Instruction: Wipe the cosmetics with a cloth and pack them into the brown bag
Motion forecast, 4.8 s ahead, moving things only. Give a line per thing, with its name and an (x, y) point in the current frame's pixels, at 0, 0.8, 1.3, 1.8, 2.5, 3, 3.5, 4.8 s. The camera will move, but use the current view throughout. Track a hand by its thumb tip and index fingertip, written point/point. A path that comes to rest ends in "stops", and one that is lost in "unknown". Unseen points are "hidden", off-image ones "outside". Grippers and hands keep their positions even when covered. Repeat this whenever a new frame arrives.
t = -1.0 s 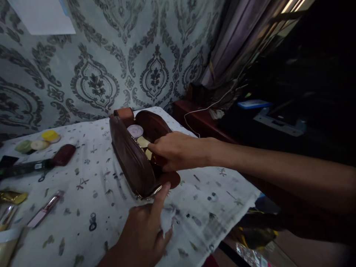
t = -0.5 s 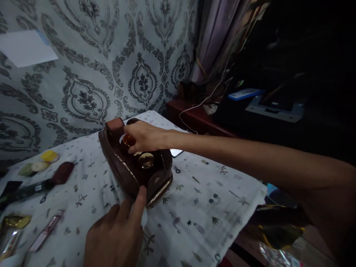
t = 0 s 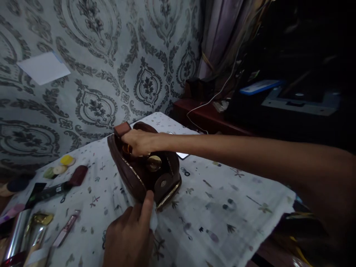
amber bottle with orange cap: (127, 149) hidden hidden hidden (134, 139) hidden hidden hidden
left hand: (135, 226)/(150, 192) (136, 227)/(150, 193) (133, 229)/(150, 191) (135, 229)/(153, 190) (135, 227)/(154, 189) (142, 222)/(156, 188) (136, 226)/(154, 189) (137, 224)/(154, 188)
right hand: (132, 154)/(127, 148) (136, 162)/(129, 162) (134, 160)/(131, 155) (133, 159)/(122, 149) (133, 140)/(131, 135) (142, 153)/(141, 150) (137, 138)/(135, 139) (132, 139)/(130, 137)

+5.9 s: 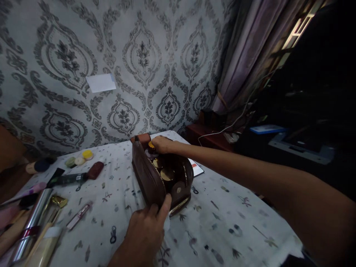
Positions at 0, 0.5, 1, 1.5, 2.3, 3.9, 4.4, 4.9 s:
white cloth: (167, 225) (166, 223) (152, 216) (97, 182) (100, 167) (107, 220) (112, 226) (113, 216)
dark red bottle with white cap: (96, 170) (96, 170) (96, 170) (96, 170) hidden (120, 202) (121, 204) (127, 205)
left hand: (150, 224)/(168, 195) (154, 224)/(170, 196) (155, 215)/(162, 201) (98, 182)/(102, 176) (100, 170)/(96, 162) (105, 194)/(117, 195) (106, 197)/(113, 198) (111, 200)/(111, 198)
right hand: (154, 149)/(154, 149) (155, 148)/(154, 149) (124, 176)/(124, 180) (103, 215)/(97, 208) (112, 213)/(107, 213) (113, 202)/(117, 186) (114, 201)/(110, 194) (117, 196)/(116, 195)

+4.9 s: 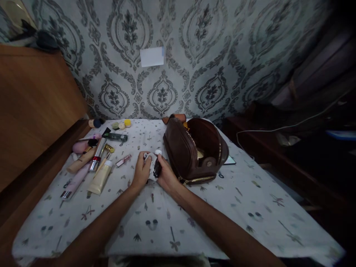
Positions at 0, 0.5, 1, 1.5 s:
white cloth: (151, 167) (150, 177) (157, 176) (161, 186)
dark red bottle with white cap: (157, 166) (156, 164) (188, 144) (200, 120)
left hand: (151, 156)/(150, 155) (157, 159)/(158, 162) (164, 161)/(164, 171) (170, 166)/(166, 171)
right hand: (158, 153)/(154, 154) (149, 163)/(153, 156) (185, 134)/(185, 135) (193, 122)/(198, 122)

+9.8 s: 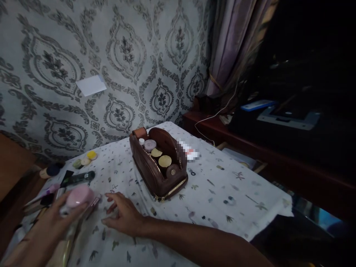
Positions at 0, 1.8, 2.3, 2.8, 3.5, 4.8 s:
white cloth: hidden (103, 222) (108, 219) (112, 216) (119, 217) hidden
round jar with pink lid: hidden (110, 203) (106, 206) (116, 193) (117, 195) (120, 198)
right hand: (101, 227)/(102, 197) (101, 223)/(109, 187) (99, 223)/(102, 193) (106, 204)/(113, 183) (117, 202)/(115, 188) (158, 159)/(153, 155)

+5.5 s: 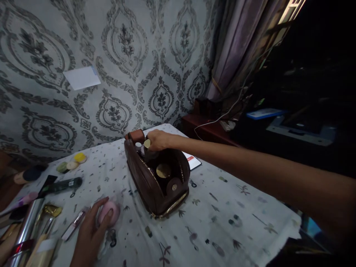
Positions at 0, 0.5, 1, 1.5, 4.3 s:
right hand: (150, 152)/(149, 148) (145, 149)/(146, 144) (146, 148)/(145, 136) (146, 148)/(146, 135) (145, 167)/(142, 159)

